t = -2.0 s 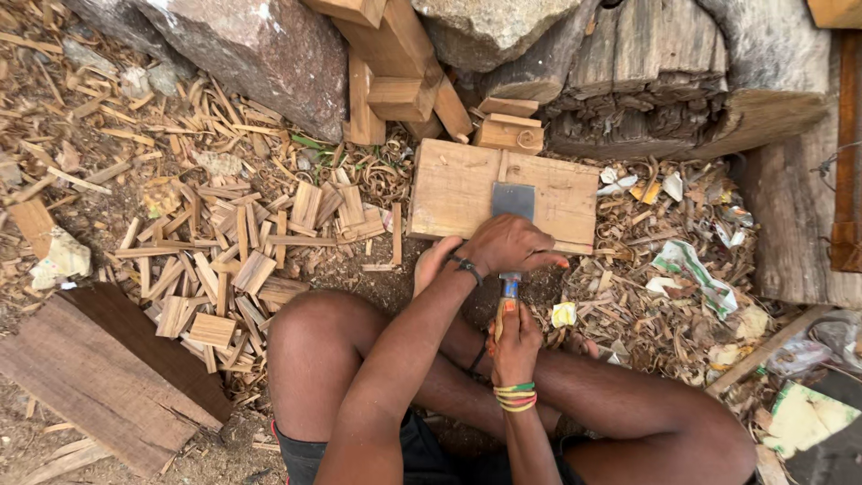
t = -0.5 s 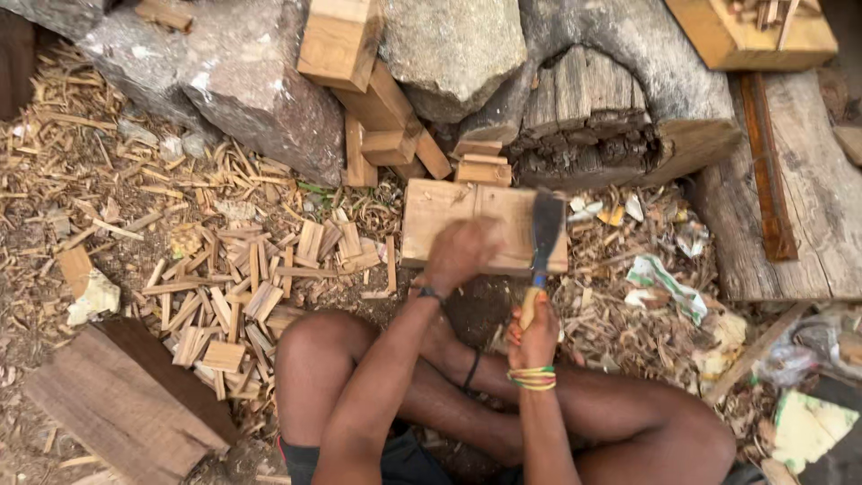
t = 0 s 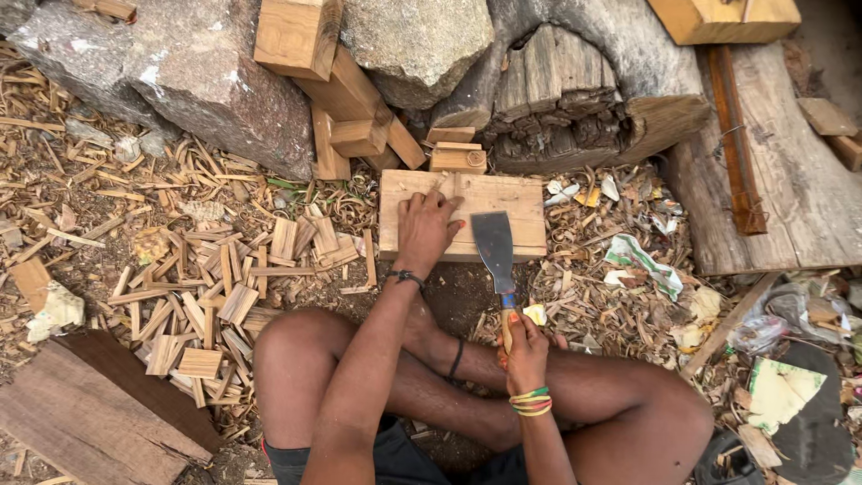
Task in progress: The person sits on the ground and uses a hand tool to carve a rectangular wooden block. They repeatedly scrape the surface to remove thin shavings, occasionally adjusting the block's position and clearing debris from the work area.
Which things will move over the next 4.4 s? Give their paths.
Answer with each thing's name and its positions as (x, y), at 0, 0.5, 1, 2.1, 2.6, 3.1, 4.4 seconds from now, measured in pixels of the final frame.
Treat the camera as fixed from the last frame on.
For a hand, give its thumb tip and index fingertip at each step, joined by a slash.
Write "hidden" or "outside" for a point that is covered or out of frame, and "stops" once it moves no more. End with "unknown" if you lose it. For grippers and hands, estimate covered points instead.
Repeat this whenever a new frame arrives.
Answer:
wide-bladed chisel with wooden handle: (504, 283) (502, 286) (500, 285) (482, 283) (477, 252) (483, 253) (511, 286)
left hand: (463, 227)/(460, 199) (462, 221)/(467, 188) (524, 276)/(528, 230) (514, 260)/(507, 255) (498, 222)/(494, 230) (507, 231)/(506, 217) (461, 216)/(457, 179)
right hand: (515, 316)/(503, 320) (513, 316)/(502, 319) (513, 321)/(500, 322) (494, 315)/(479, 319) (486, 287)/(472, 293) (494, 277)/(482, 283) (522, 317)/(510, 318)

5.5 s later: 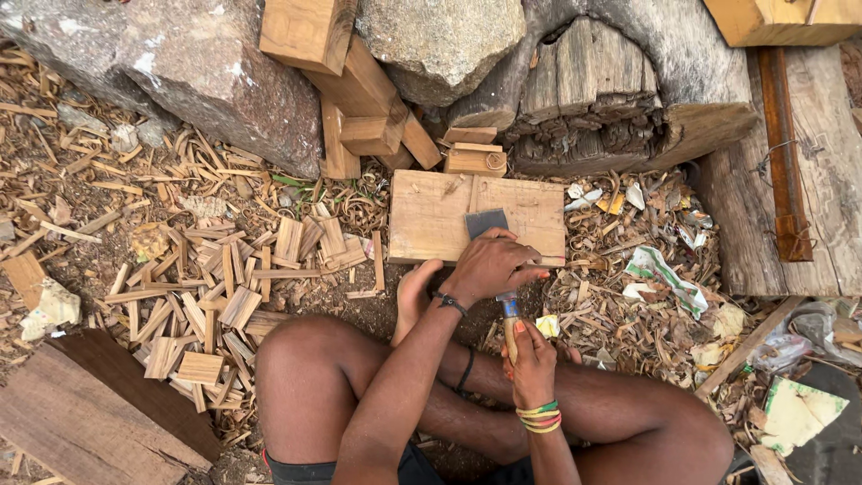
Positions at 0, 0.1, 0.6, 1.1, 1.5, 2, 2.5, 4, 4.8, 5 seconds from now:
wide-bladed chisel with wooden handle: (505, 288) (503, 289) (496, 276) (488, 241) (495, 249) (543, 288) (527, 285) (524, 284) (503, 287) (499, 285)
left hand: (546, 275)/(537, 260) (542, 273)/(530, 267) (532, 249)/(530, 251) (527, 217)/(528, 215) (527, 231)/(529, 213) (474, 230)/(468, 197) (482, 218)/(473, 200) (498, 227)/(477, 175) (537, 267)/(526, 262) (529, 266)/(520, 262)
right hand: (521, 323)/(505, 327) (516, 325)/(502, 332) (504, 318)/(489, 319) (494, 282)/(479, 287) (508, 280)/(492, 279) (554, 322)/(538, 326) (538, 317)/(523, 323) (536, 318)/(521, 319) (522, 319)/(507, 328) (514, 319)/(499, 328)

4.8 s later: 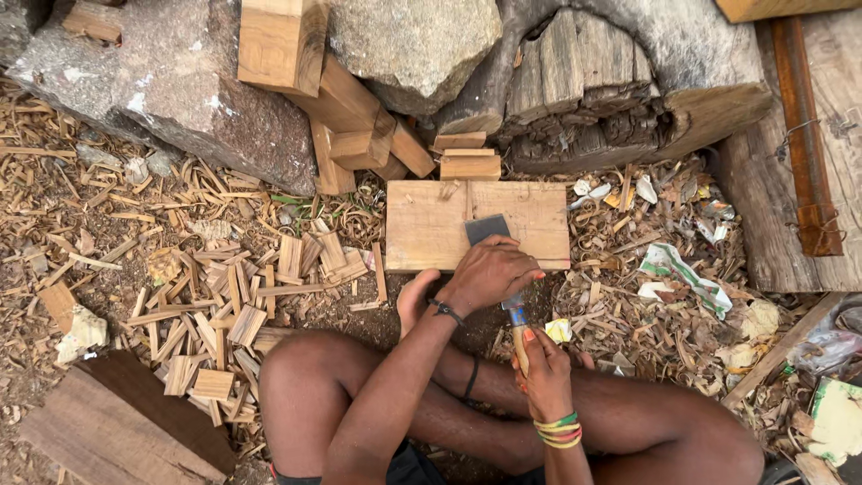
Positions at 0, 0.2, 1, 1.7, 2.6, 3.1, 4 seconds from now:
wide-bladed chisel with wooden handle: (509, 296) (506, 293) (492, 255) (524, 292) (516, 290) (503, 290) (492, 255)
left hand: (543, 277)/(533, 271) (535, 275)/(527, 270) (526, 230)/(522, 226) (567, 298)/(536, 293) (556, 278)/(543, 282) (546, 288)/(522, 285) (535, 250)/(513, 249)
right hand: (529, 330)/(514, 338) (521, 329)/(506, 338) (499, 293)/(485, 296) (543, 325)/(527, 325) (532, 323)/(520, 331) (512, 326)/(501, 333) (498, 294)/(487, 304)

